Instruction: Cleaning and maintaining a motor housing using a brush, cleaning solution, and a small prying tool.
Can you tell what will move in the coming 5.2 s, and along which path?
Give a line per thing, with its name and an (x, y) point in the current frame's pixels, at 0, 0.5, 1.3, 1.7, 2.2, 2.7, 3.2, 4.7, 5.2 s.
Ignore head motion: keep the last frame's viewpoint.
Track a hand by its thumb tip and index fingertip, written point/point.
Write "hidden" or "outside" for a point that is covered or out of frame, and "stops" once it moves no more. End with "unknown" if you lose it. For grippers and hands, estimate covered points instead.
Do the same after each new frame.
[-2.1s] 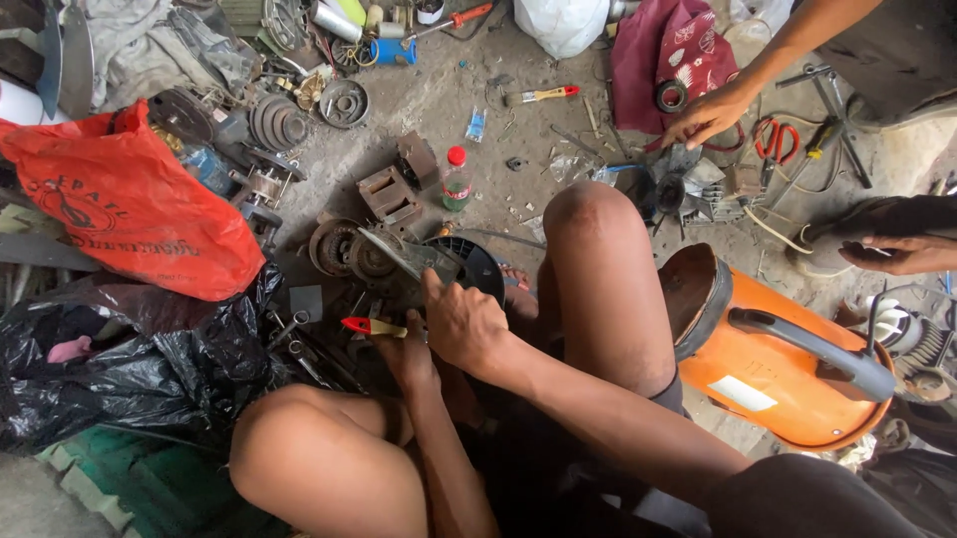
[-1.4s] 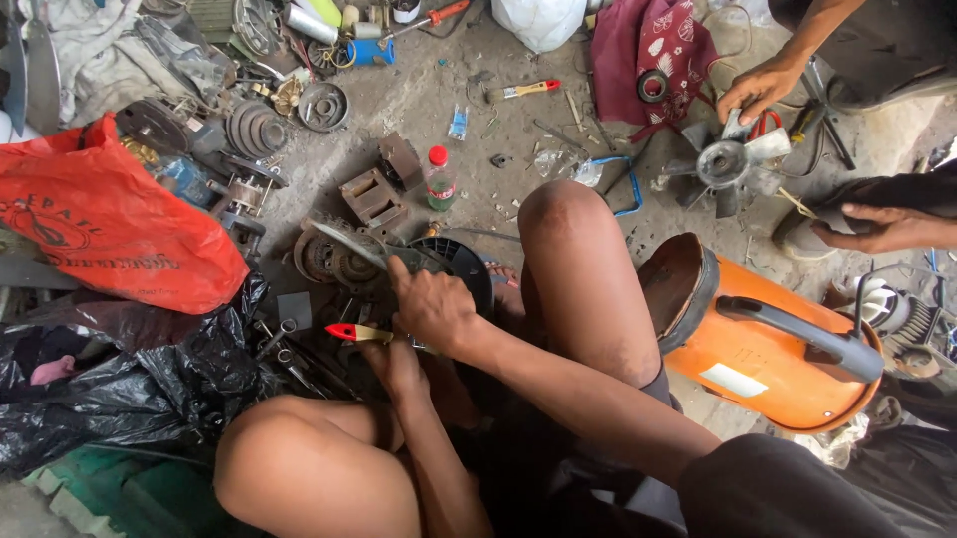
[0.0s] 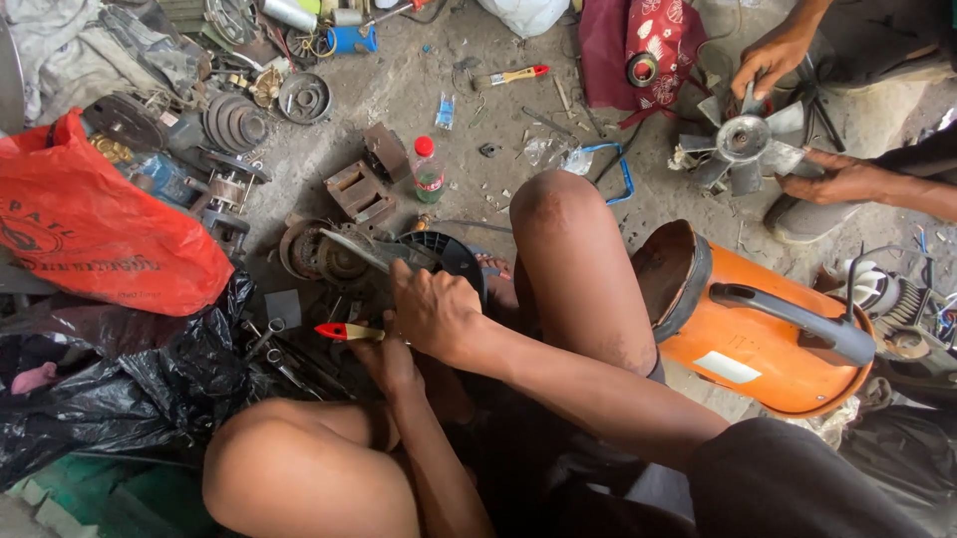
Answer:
small paintbrush with red-tipped handle: (350, 332) (357, 333) (353, 333) (357, 331) (363, 325) (354, 339) (346, 341) (277, 246) (279, 259)
long wire brush: (369, 259) (374, 264) (352, 250) (350, 247) (356, 247) (356, 255) (325, 266) (364, 238) (358, 240)
metal motor housing: (368, 266) (372, 271) (371, 271) (370, 266) (374, 263) (366, 274) (351, 277) (356, 293) (356, 293)
left hand: (397, 308)/(375, 322) (397, 308)/(371, 313) (393, 307)/(373, 317) (397, 312)/(373, 320) (396, 307)/(375, 317) (394, 309)/(372, 320) (378, 316)/(355, 321) (299, 255)/(294, 241) (291, 260)/(292, 252)
right hand: (399, 308)/(414, 287) (409, 312)/(415, 286) (398, 302)/(399, 276) (397, 291)/(393, 258) (400, 309)/(402, 272) (404, 313)/(402, 271) (380, 306)/(386, 278) (406, 285)/(423, 271) (405, 291)/(420, 274)

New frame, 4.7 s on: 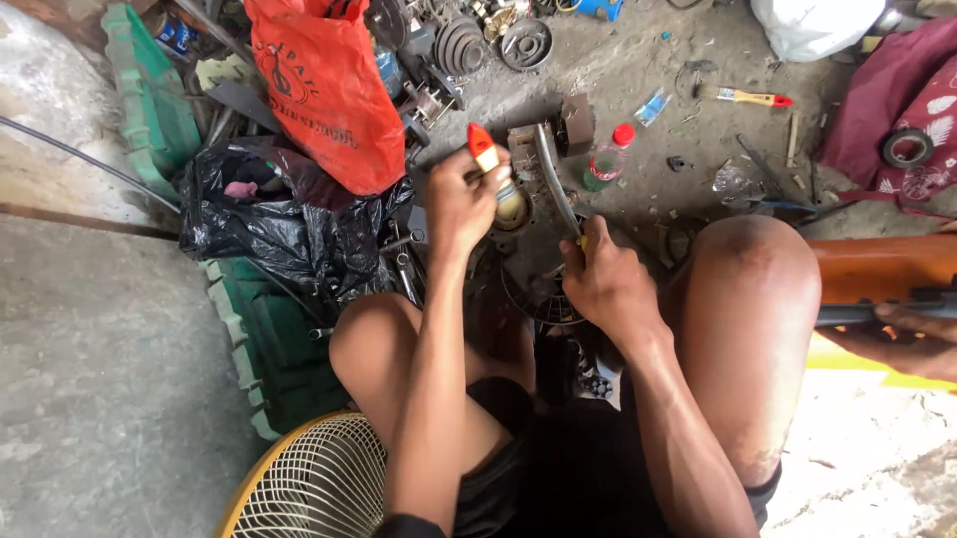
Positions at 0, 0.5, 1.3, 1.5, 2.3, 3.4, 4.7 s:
small paintbrush with red-tipped handle: (490, 161) (482, 173) (475, 188) (487, 188) (480, 188) (475, 197) (457, 188)
long wire brush: (558, 190) (553, 189) (550, 200) (551, 199) (554, 198) (549, 202) (541, 221)
left hand: (502, 177)/(506, 164) (488, 178)/(495, 172) (483, 196)/(488, 191) (499, 188)/(502, 183) (487, 195)/(490, 192) (479, 201)/(479, 189) (471, 197)/(468, 190)
right hand: (571, 248)/(589, 244) (568, 252)/(586, 245) (566, 254)/(583, 250) (566, 254)/(583, 249) (569, 254)/(587, 249) (565, 257)/(583, 249) (558, 252)/(576, 263)

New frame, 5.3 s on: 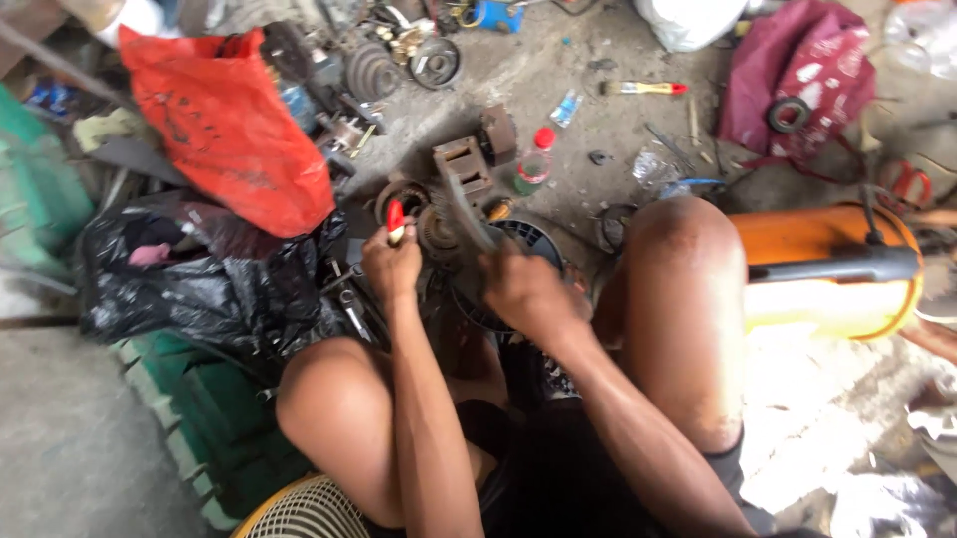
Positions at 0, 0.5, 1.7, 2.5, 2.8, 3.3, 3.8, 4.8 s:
small paintbrush with red-tipped handle: (396, 227) (392, 219) (393, 224) (372, 232) (371, 233) (386, 237) (390, 229) (395, 229)
long wire brush: (471, 220) (466, 211) (455, 207) (449, 252) (423, 200) (441, 219) (436, 202) (438, 197)
metal motor housing: (453, 248) (454, 237) (448, 241) (432, 253) (426, 246) (441, 254) (439, 246) (447, 242)
left hand: (409, 226)/(403, 221) (407, 225)/(405, 214) (405, 227)/(399, 217) (381, 235)/(379, 231) (380, 236)/(382, 227) (392, 237)/(390, 231) (399, 229)/(398, 220) (404, 227)/(404, 217)
right hand: (485, 262)/(506, 259) (485, 258)/(501, 258) (470, 253)/(489, 254) (467, 299)/(495, 293) (441, 249)/(460, 243) (454, 260)/(476, 257) (454, 246)/(477, 219) (462, 242)/(483, 220)

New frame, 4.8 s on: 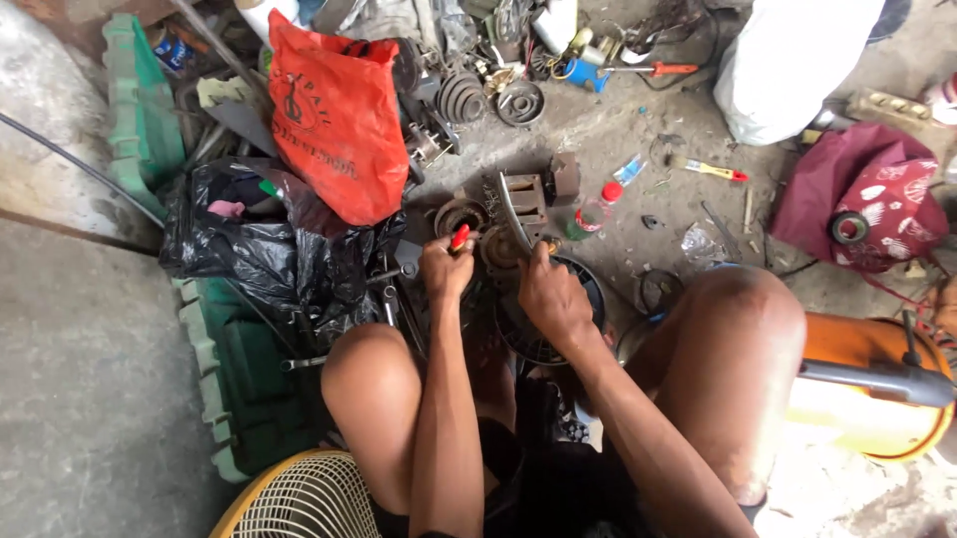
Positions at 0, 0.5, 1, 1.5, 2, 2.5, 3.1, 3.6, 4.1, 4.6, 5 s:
right hand: (526, 265)/(548, 249) (525, 257)/(547, 238) (522, 265)/(542, 250) (524, 265)/(542, 241) (527, 270)/(540, 238) (523, 274)/(538, 252) (530, 272)/(543, 246) (530, 279)/(542, 251) (542, 293)/(550, 267) (534, 284)/(545, 253) (532, 271)/(541, 249)

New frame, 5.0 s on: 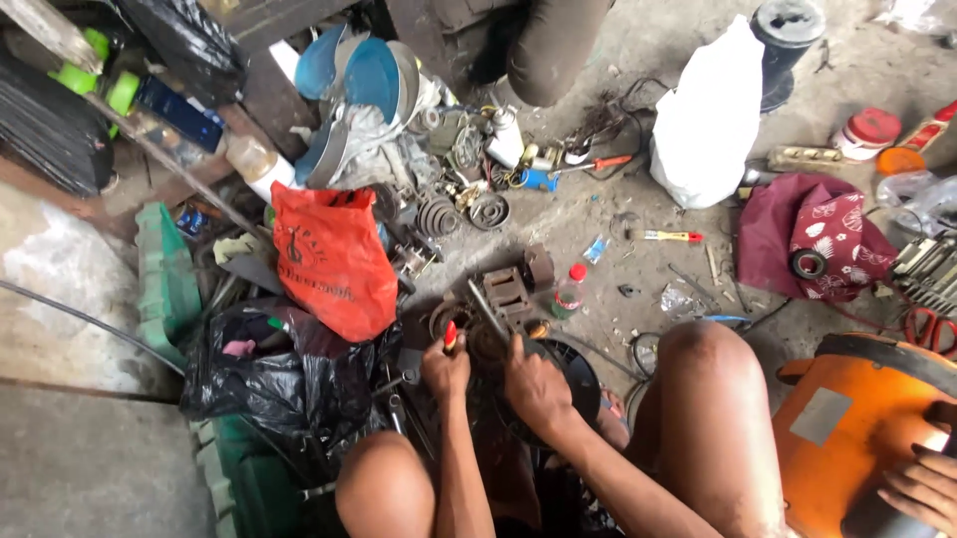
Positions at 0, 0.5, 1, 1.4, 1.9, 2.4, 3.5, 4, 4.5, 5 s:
small paintbrush with red-tipped handle: (450, 339) (452, 335) (449, 336) (450, 333) (454, 334) (458, 333) (479, 325) (466, 322) (473, 327) (459, 335)
long wire brush: (492, 315) (499, 323) (490, 308) (494, 315) (507, 332) (510, 330) (545, 328) stops
metal motor housing: (490, 357) (494, 355) (490, 352) (492, 349) (499, 352) (501, 352) (515, 361) stops
left hand: (460, 336)/(449, 339) (459, 334)/(456, 330) (458, 339)/(456, 332) (461, 335)/(460, 329) (463, 336)/(461, 331) (465, 338)/(464, 332) (494, 323)/(492, 321) (480, 316)/(478, 317) (488, 319)/(486, 321) (462, 328)/(461, 325)
right hand: (521, 366)/(526, 344) (522, 374)/(531, 349) (507, 359)/(520, 343) (520, 370)/(531, 346) (539, 379)/(539, 351) (538, 378)/(543, 369) (560, 363)/(583, 353) (560, 368)/(573, 376) stops

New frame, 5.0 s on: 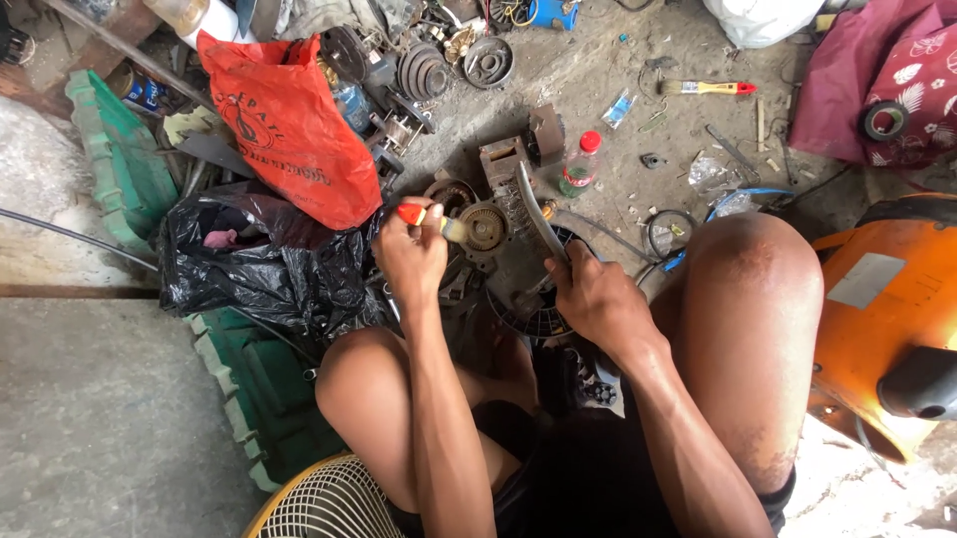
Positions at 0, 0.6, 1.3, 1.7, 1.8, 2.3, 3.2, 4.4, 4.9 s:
small paintbrush with red-tipped handle: (435, 223) (436, 211) (449, 231) (467, 270) (468, 272) (472, 273) (477, 264) stops
long wire brush: (537, 215) (532, 213) (504, 213) (472, 219) (466, 223) (471, 234) (484, 235) (481, 214) (488, 241)
left hand: (438, 213)/(437, 211) (446, 207)/(447, 205) (455, 232)/(455, 235) (471, 263)/(473, 270) (470, 263)/(472, 271) (474, 269)/(479, 269) (481, 261)/(483, 260) (475, 263)/(475, 266) (476, 262)/(475, 263)
right hand: (551, 261)/(569, 269) (548, 260)/(567, 267) (530, 274)/(545, 251) (505, 264)/(515, 233) (502, 283)/(490, 240) (505, 294)/(486, 250) (515, 292)/(497, 250) (519, 278)/(495, 238) (525, 297)/(505, 256)

